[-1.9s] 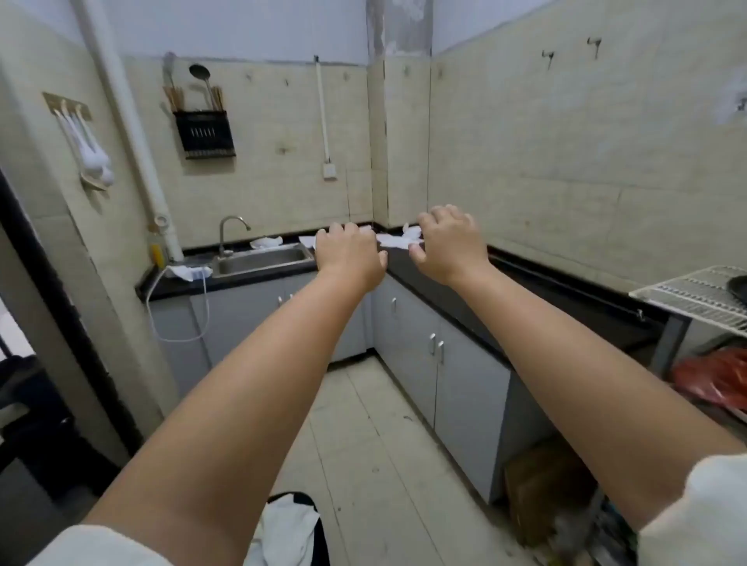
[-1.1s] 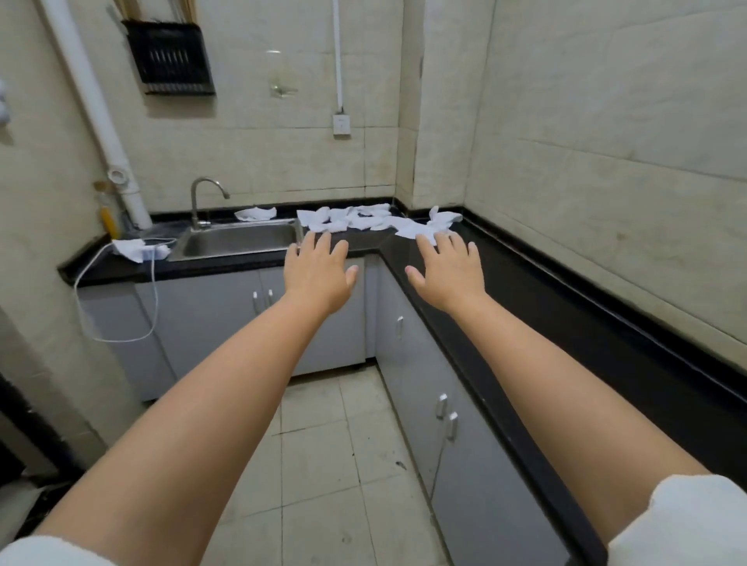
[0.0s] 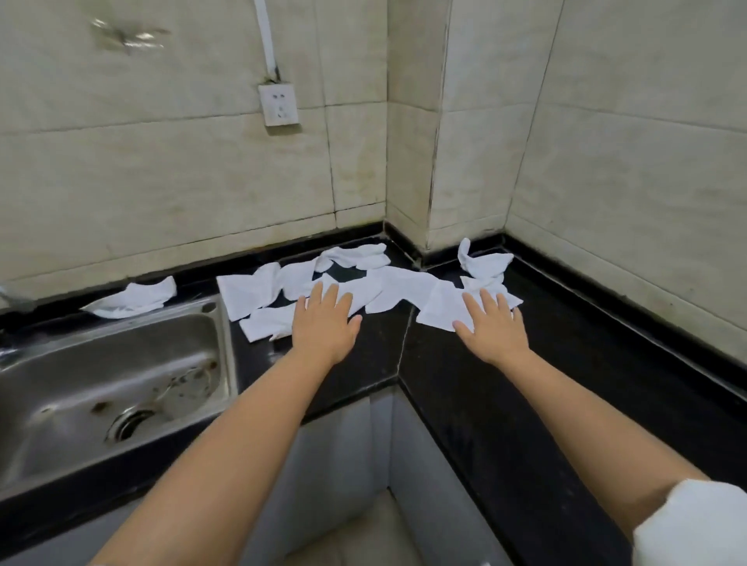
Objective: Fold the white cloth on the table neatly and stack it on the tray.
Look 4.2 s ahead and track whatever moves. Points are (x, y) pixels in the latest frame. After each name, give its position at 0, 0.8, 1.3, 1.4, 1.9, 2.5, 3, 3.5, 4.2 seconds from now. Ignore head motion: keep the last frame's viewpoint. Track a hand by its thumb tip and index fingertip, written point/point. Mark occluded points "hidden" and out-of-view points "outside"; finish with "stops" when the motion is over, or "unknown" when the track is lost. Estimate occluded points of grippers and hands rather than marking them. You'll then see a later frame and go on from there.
white cloth: (447, 307) (467, 318) (469, 308) (479, 302) (623, 294) (536, 458) (542, 473) (541, 478) (565, 424)
left hand: (358, 311)/(348, 287) (439, 329)/(438, 328) (438, 309)/(435, 314) (458, 288)/(453, 297) (585, 261)/(587, 272) (521, 402)/(525, 414) (532, 401)/(530, 409) (520, 402)/(528, 407) (495, 387)/(493, 387)
right hand: (456, 320)/(464, 290) (510, 353)/(503, 352) (518, 339)/(515, 341) (540, 323)/(536, 323) (733, 331)/(733, 338) (621, 525)/(607, 525) (644, 544)/(643, 551) (632, 543)/(628, 547) (613, 510)/(614, 502)

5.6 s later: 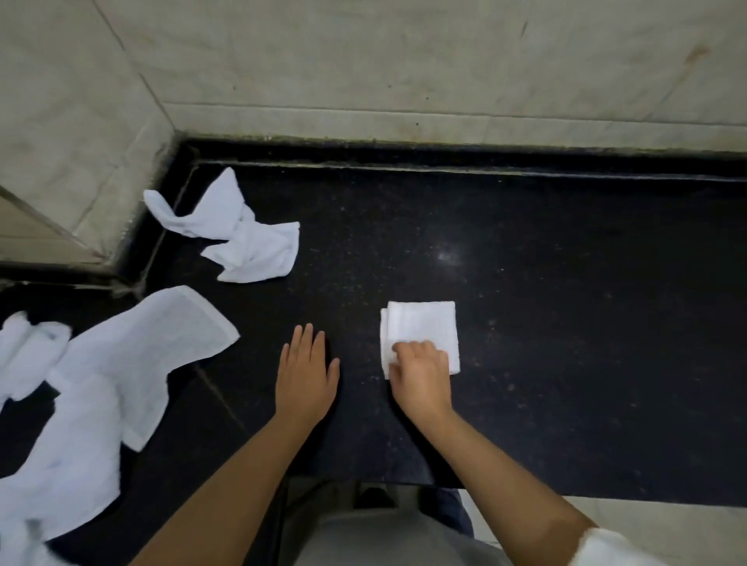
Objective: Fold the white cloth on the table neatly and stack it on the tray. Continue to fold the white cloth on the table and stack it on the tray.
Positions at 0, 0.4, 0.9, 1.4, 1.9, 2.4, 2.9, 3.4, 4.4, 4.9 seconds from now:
white cloth: (420, 334) (412, 337) (413, 342) (465, 352) outside outside outside outside outside hidden
left hand: (333, 351)/(317, 324) (325, 367)/(313, 341) (383, 386)/(380, 373) (429, 378)/(438, 370) outside outside outside outside outside outside
right hand: (394, 376)/(396, 368) (394, 365)/(389, 364) (467, 404)/(447, 378) (508, 387)/(497, 380) outside outside outside outside outside outside

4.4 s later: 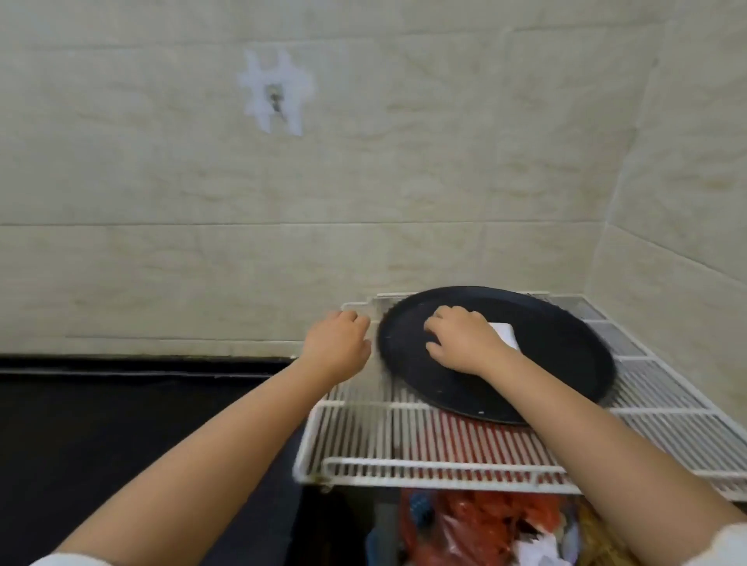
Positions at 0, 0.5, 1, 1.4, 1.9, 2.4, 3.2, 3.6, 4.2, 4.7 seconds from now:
left hand: (368, 333)/(363, 322) outside unknown
right hand: (427, 338)/(427, 324) outside outside outside outside outside outside outside outside outside

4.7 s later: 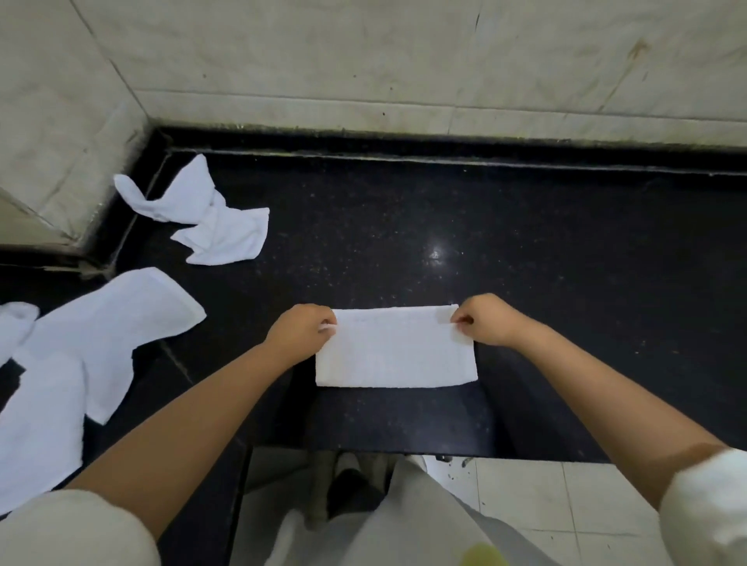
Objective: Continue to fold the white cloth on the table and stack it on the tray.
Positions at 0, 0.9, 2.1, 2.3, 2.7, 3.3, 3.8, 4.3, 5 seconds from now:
white cloth: (394, 348) (392, 346) (391, 312) (391, 311) (389, 312) (384, 308) (352, 309) stops
left hand: (328, 322)/(331, 327) (326, 309)/(327, 309) (366, 307)/(355, 275) (365, 311)/(348, 278) (364, 313)/(348, 279) (357, 306)/(343, 275) (264, 337)/(252, 313) (274, 337)/(262, 311) (340, 378)/(330, 358)
right hand: (464, 323)/(463, 335) (457, 304)/(451, 306) (461, 327)/(472, 333) (460, 328)/(465, 333) (461, 333)/(462, 333) (451, 310)/(445, 312) (338, 341)/(336, 343) (331, 358)/(328, 355) (394, 354)/(388, 350)

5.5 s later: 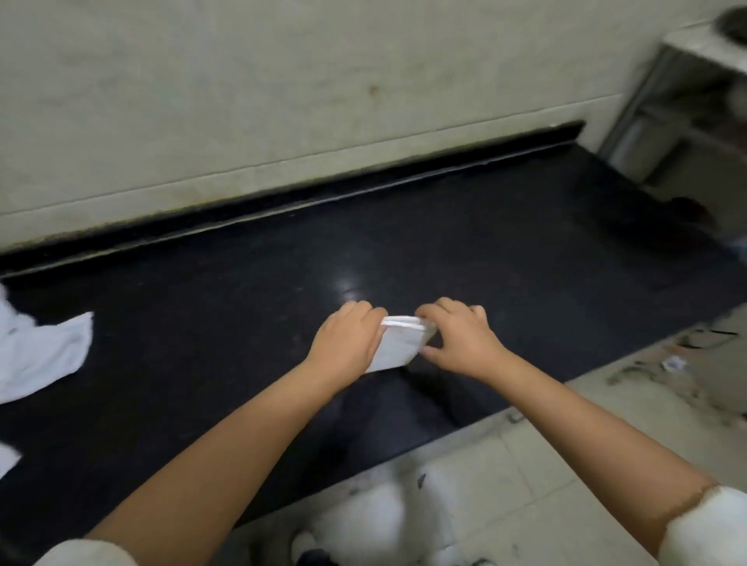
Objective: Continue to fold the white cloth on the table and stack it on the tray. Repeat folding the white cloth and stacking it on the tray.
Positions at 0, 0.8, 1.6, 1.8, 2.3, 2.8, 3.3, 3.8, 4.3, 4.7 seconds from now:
white cloth: (397, 342) outside outside outside outside outside outside hidden hidden hidden
left hand: (379, 328)/(373, 333) outside outside outside outside outside outside outside unknown
right hand: (417, 335)/(411, 310) outside outside outside outside outside outside outside outside outside

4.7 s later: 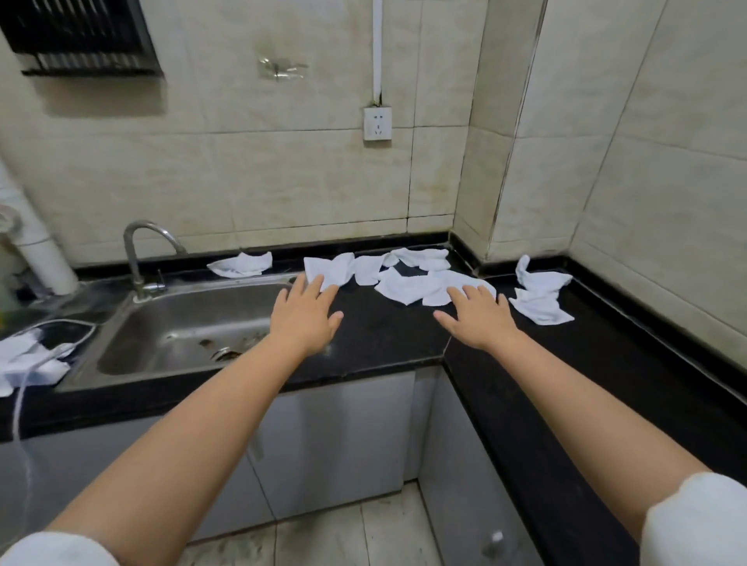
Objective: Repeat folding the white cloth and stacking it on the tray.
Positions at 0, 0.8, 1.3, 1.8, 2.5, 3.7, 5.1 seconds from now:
white cloth: (406, 287) (406, 287) (404, 283) (460, 266) (581, 416) (587, 445) (609, 435)
left hand: (340, 307)/(333, 279) (377, 292)/(378, 284) (386, 291)/(381, 296) (455, 225)/(455, 236) (531, 389)/(527, 394) (576, 380)/(574, 385) (593, 411)/(605, 394)
right hand: (436, 312)/(449, 291) (400, 296)/(407, 297) (407, 288)/(409, 295) (517, 248)/(519, 253) (608, 496)/(608, 506) (677, 482)/(665, 485) (653, 492)/(664, 517)

